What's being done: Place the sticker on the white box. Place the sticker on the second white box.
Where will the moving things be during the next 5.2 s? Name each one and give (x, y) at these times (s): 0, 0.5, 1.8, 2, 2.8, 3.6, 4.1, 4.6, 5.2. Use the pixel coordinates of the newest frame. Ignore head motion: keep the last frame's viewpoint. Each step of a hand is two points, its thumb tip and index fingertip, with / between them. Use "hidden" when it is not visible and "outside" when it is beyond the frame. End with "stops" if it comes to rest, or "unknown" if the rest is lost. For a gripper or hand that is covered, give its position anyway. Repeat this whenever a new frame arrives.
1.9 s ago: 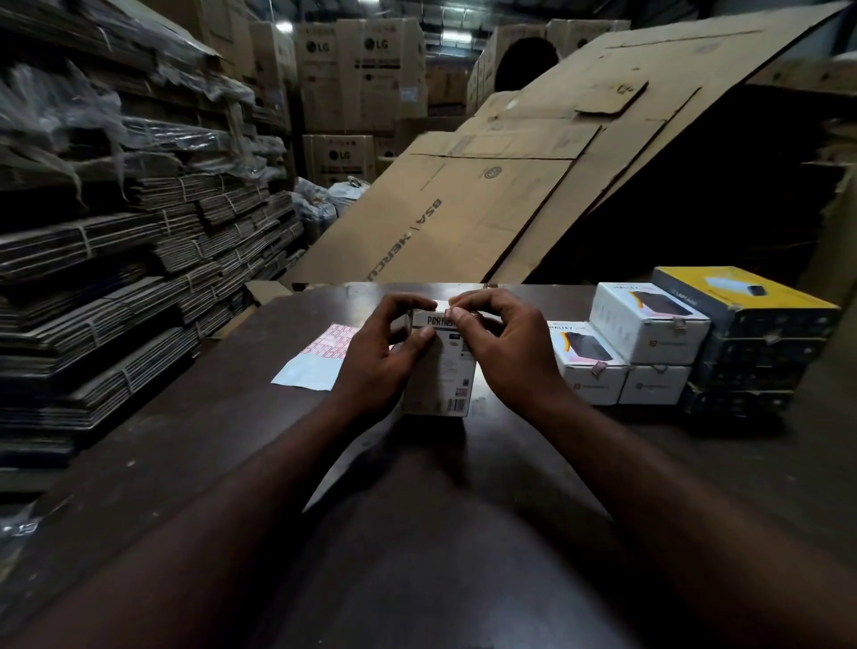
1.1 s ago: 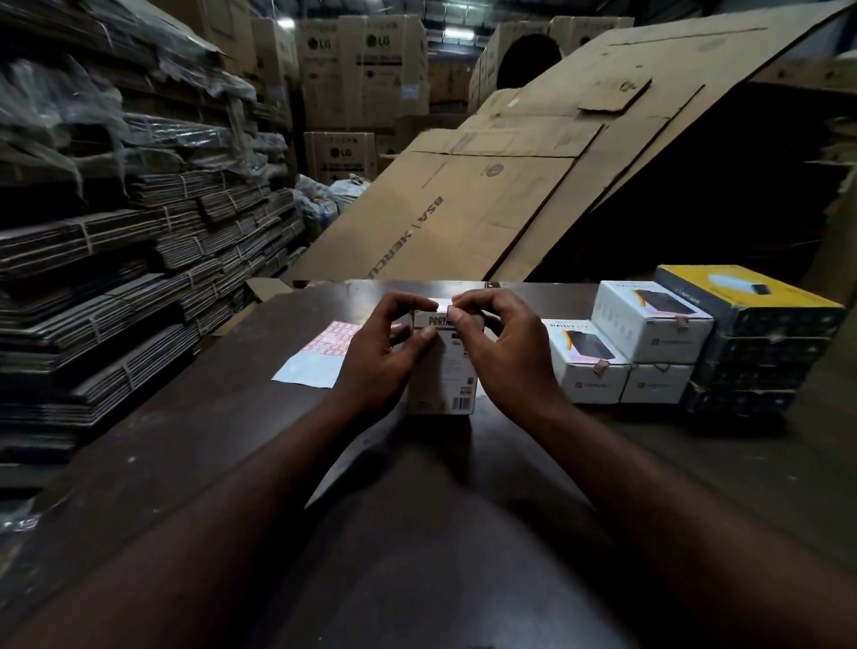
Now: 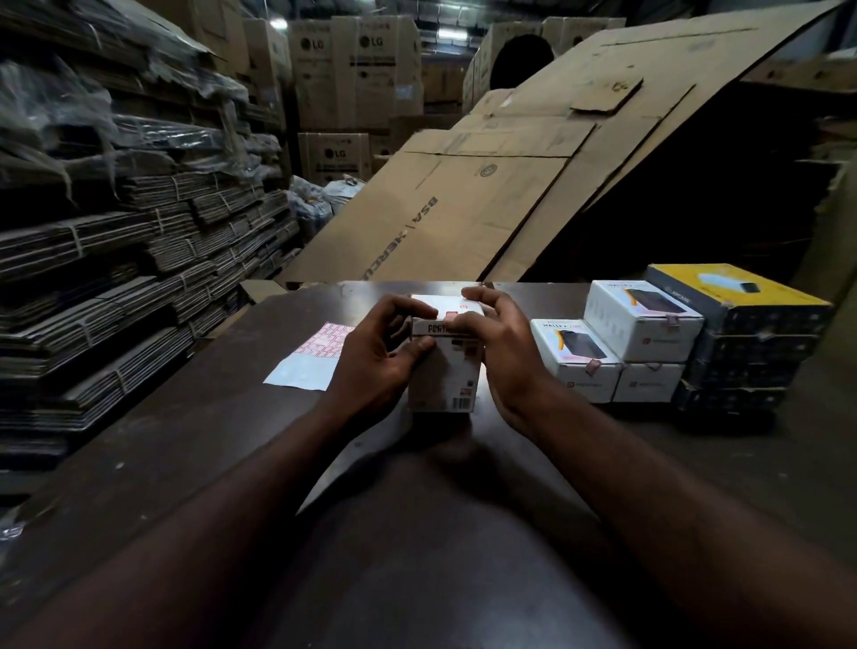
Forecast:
white product box: (445, 357) (451, 360) (428, 346) (444, 348) (433, 342) (364, 333) (343, 338) (307, 334) (305, 357)
left hand: (431, 337)/(429, 316) (437, 348)/(435, 327) (387, 319)/(376, 319) (398, 317)/(406, 333) (393, 332)/(396, 338) (339, 301)/(344, 340) (313, 299)/(325, 339) (286, 306)/(288, 333) (269, 324)/(267, 332)
right hand: (446, 317)/(457, 294) (463, 317)/(485, 306) (453, 327)/(441, 301) (444, 329)/(446, 297) (451, 332)/(454, 308) (373, 335)/(376, 297) (339, 331)/(346, 305) (305, 330)/(313, 315) (345, 342)/(346, 326)

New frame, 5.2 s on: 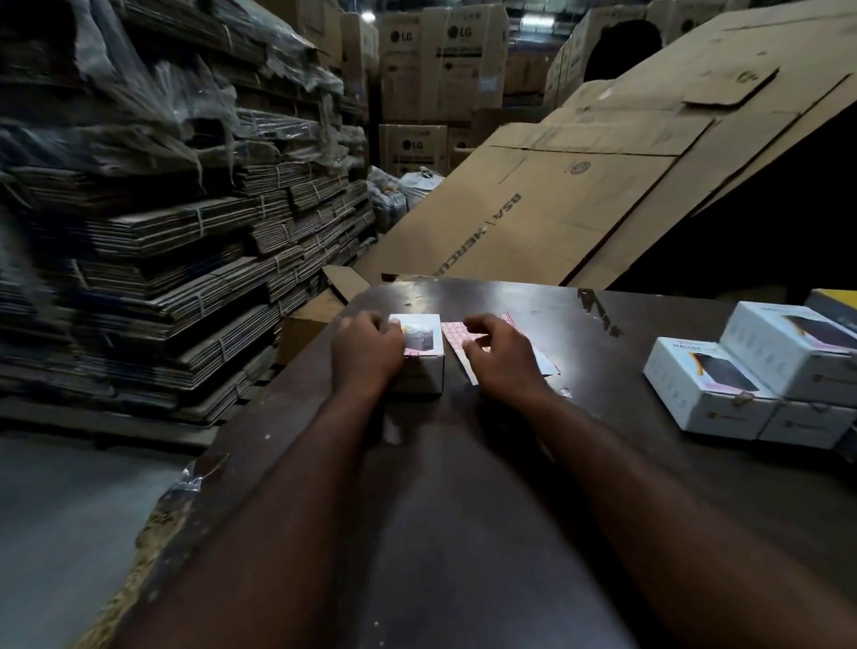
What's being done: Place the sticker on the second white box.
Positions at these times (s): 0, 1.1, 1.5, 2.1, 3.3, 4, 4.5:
white product box: (707, 388) (707, 388) (707, 388) (704, 387) (578, 336) (550, 339) (546, 337)
left hand: (391, 318)/(384, 325) (401, 304)/(411, 346) (408, 291)/(408, 338) (645, 353)/(639, 354) (567, 334)/(538, 311) (542, 313)/(543, 331) (545, 308)/(536, 331)
right hand: (462, 342)/(461, 326) (458, 367)/(455, 338) (466, 354)/(460, 335) (654, 346)/(680, 336) (612, 336)/(616, 310) (577, 349)/(568, 331) (573, 340)/(573, 333)

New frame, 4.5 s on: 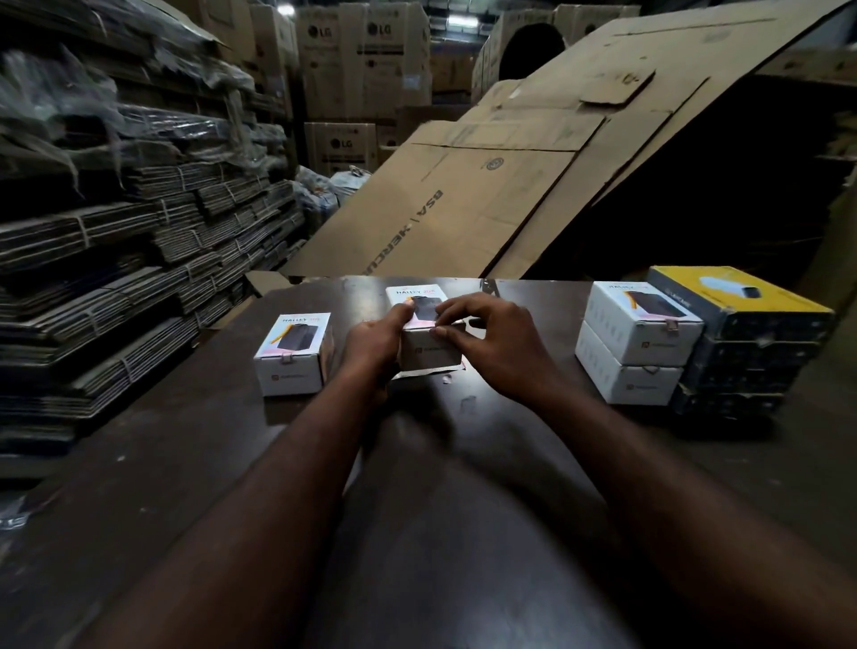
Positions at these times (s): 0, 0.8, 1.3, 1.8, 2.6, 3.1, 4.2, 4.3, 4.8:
white product box: (423, 328) (422, 337) (426, 339) (433, 340) (441, 309) (447, 312) (466, 319) (459, 316) (459, 317)
left hand: (417, 300)/(416, 323) (424, 300)/(413, 329) (423, 309)/(415, 333) (428, 312)/(424, 331) (426, 287)/(427, 302) (436, 290)/(431, 304) (449, 326)/(443, 289) (439, 303)/(433, 295) (433, 316)/(435, 307)
right hand: (438, 328)/(437, 321) (444, 341)/(434, 341) (442, 343)/(435, 344) (445, 344)/(441, 339) (434, 318)/(466, 296) (439, 318)/(446, 311) (465, 330)/(464, 299) (461, 343)/(465, 296) (457, 311)/(459, 306)

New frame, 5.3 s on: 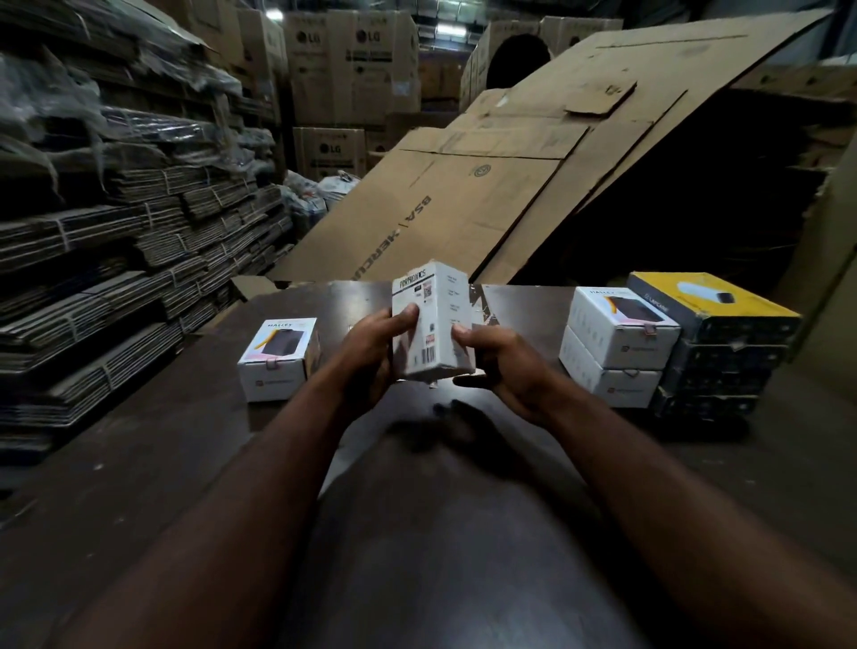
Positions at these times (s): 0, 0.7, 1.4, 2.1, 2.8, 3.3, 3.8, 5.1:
white product box: (431, 321) (442, 338) (441, 330) (441, 334) (436, 333) (445, 346) (444, 351) (455, 348)
left hand: (421, 311)/(430, 311) (444, 327)/(412, 300) (446, 338)/(414, 296) (442, 339)/(410, 298) (437, 338)/(406, 295) (442, 328)/(442, 300) (443, 331)/(442, 310) (447, 334)/(442, 313)
right hand: (453, 332)/(433, 328) (457, 330)/(464, 293) (465, 310)/(463, 303) (478, 310)/(473, 304) (467, 308)/(470, 299) (463, 309)/(461, 304) (461, 310)/(456, 307) (457, 314)/(478, 275)

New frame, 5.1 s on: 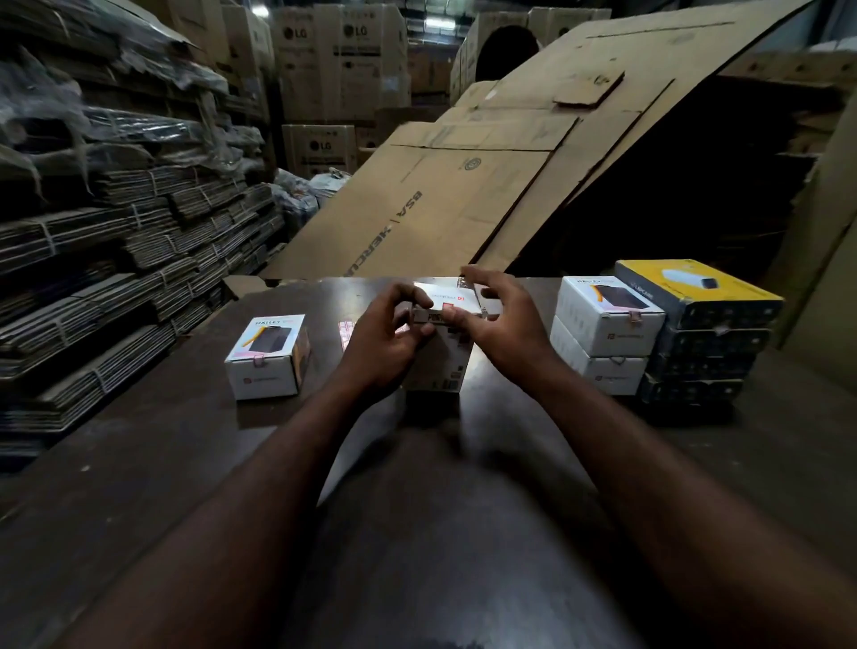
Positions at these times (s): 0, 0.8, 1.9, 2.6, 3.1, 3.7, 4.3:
white product box: (442, 340) (449, 342) (429, 332) (423, 321) (409, 326) (320, 309) (267, 319)
small pink sticker: (445, 309) hidden (421, 299) hidden hidden hidden hidden
left hand: (433, 326)/(427, 305) (440, 328)/(433, 305) (417, 304)/(400, 270) (415, 294)/(415, 305) (388, 289)/(385, 321) (291, 268)/(295, 296) (221, 289)/(240, 309)
right hand: (442, 306)/(463, 267) (453, 299)/(444, 305) (449, 300)/(431, 298) (438, 316)/(432, 281) (421, 319)/(431, 306) (330, 287)/(332, 290) (270, 289)/(275, 294)

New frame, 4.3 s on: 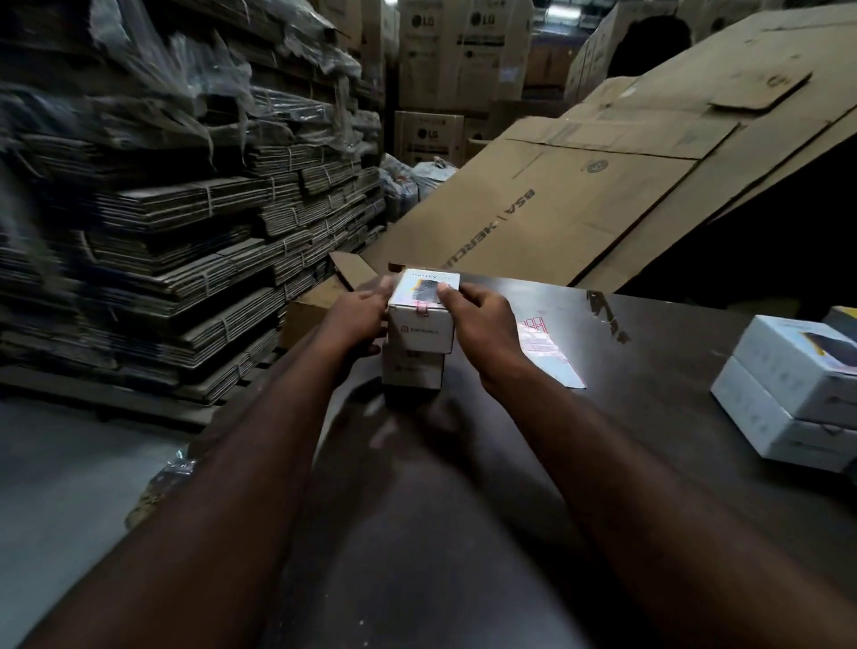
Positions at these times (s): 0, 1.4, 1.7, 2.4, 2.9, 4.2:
white product box: (806, 369) (806, 369) (772, 360) (728, 351) (643, 337) (566, 335)
left hand: (390, 275)/(397, 296) (648, 338)/(655, 332) (783, 380)/(764, 359) (703, 357)/(725, 353) (643, 327)/(651, 335) (585, 305)/(549, 326)
right hand: (439, 283)/(436, 287) (731, 289)/(725, 273) (795, 324)/(831, 319) (778, 334)/(792, 315) (695, 336)/(705, 318) (604, 337)/(603, 335)

